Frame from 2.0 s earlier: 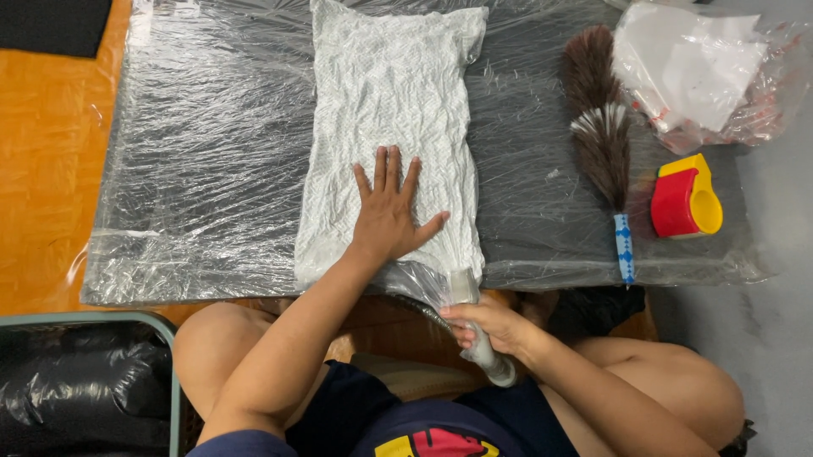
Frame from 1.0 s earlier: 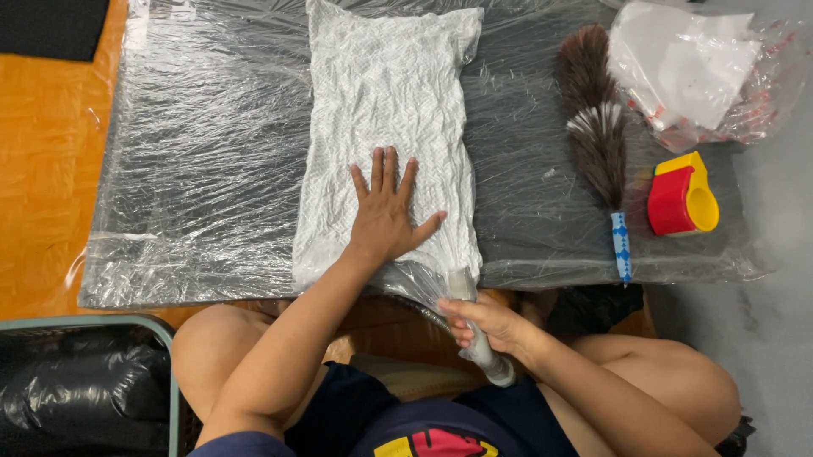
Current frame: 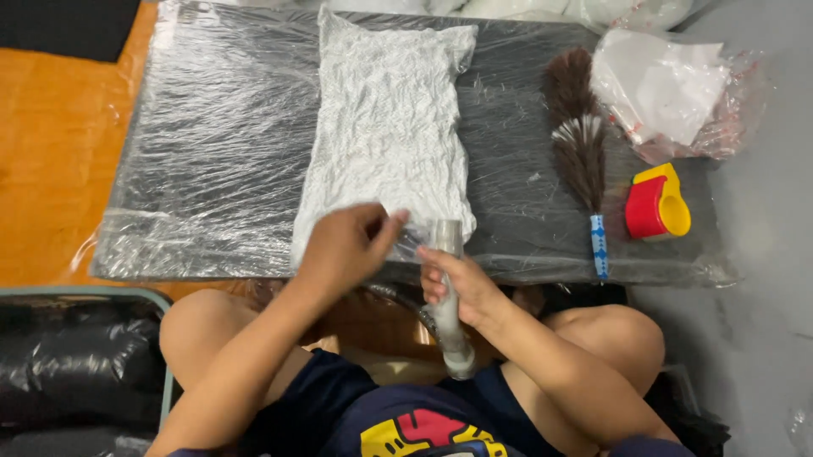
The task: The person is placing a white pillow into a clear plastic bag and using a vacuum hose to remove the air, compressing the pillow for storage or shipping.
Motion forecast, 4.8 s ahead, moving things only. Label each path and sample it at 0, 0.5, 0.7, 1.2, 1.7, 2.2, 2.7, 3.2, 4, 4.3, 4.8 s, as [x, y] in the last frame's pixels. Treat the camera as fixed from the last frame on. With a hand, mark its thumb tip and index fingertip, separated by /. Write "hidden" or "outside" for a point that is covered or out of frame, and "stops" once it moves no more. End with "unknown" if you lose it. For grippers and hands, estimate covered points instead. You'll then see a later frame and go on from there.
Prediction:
white pillow in clear plastic bag: [387, 137] [383, 156] [381, 155] [380, 150] [380, 151] [380, 150] [376, 148] [417, 160] [420, 141] stops
vacuum hose with gray nozzle: [446, 302] [430, 318] [429, 315] [434, 313] [432, 314] [430, 317] [432, 318] [419, 344] [381, 353] [421, 310] [497, 283]
left hand: [400, 220]/[386, 230] [431, 292]/[420, 294] [419, 281]/[417, 288] [421, 285]/[445, 326] [424, 291]/[446, 337] [436, 310]/[443, 341] [442, 322]/[445, 350] [438, 369]/[436, 373] [342, 319]/[372, 332] [392, 288]/[408, 303] [449, 273]/[457, 274]
right hand: [421, 252]/[426, 260] [415, 244]/[424, 277] [425, 250]/[418, 274] [422, 269]/[415, 263] [422, 239]/[414, 255] [421, 232]/[422, 248] [420, 230]/[424, 246] [485, 189]/[493, 206] [500, 235]/[510, 232] [501, 233]/[511, 241] [506, 234]/[510, 246]

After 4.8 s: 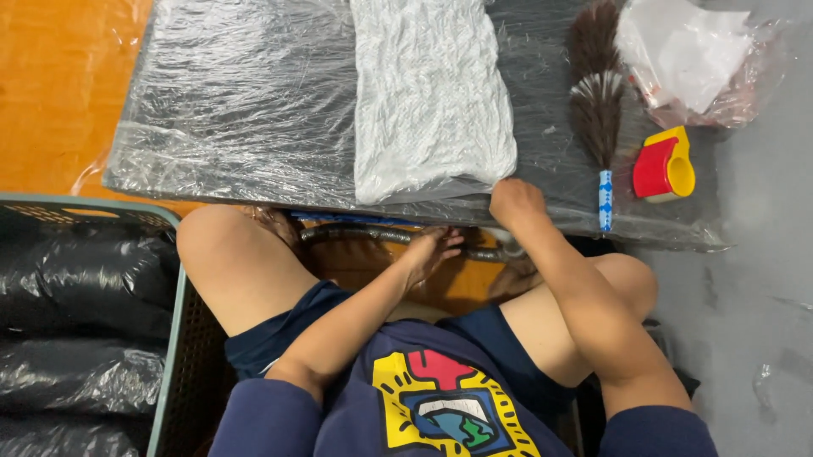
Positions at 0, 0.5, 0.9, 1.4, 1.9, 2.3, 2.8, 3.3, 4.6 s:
white pillow in clear plastic bag: [429, 84] [439, 90] [442, 121] [432, 109] [428, 78] [417, 83] [418, 69] [467, 93] [404, 88]
vacuum hose with gray nozzle: [489, 239] [507, 245] stops
left hand: [444, 226]/[450, 228] [314, 305]/[327, 311] outside outside [186, 341]/[177, 379] [396, 133]/[358, 132] [404, 67]/[370, 60] [431, 100]/[396, 96] [478, 161]/[470, 122]
right hand: [504, 189]/[506, 202] [505, 199]/[515, 204] [511, 185]/[529, 187] [506, 172]/[527, 174] [505, 197]/[516, 198] [499, 197]/[503, 204] [491, 197]/[497, 201] [425, 199]/[418, 213] [431, 216]/[428, 226]

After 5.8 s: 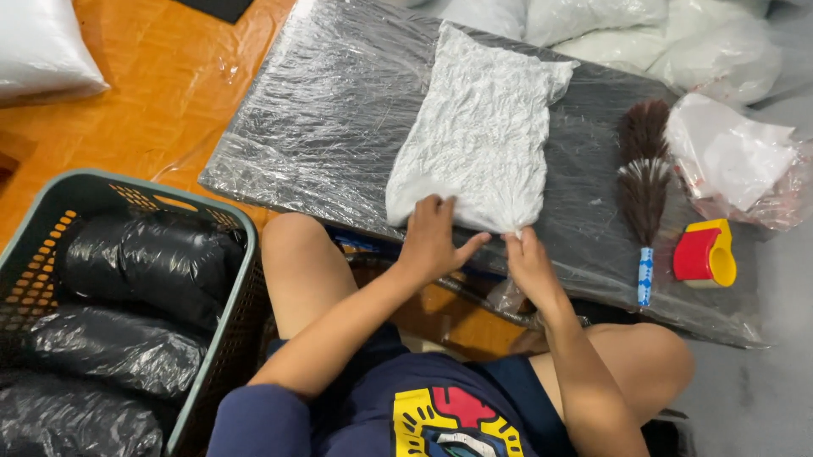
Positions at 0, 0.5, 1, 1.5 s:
left hand: [483, 238]/[450, 208] [458, 207]/[459, 173] [499, 241]/[496, 243] [504, 231]/[501, 235]
right hand: [509, 236]/[507, 243] [494, 227]/[491, 229] [494, 245]/[496, 254] [502, 258]/[508, 247]

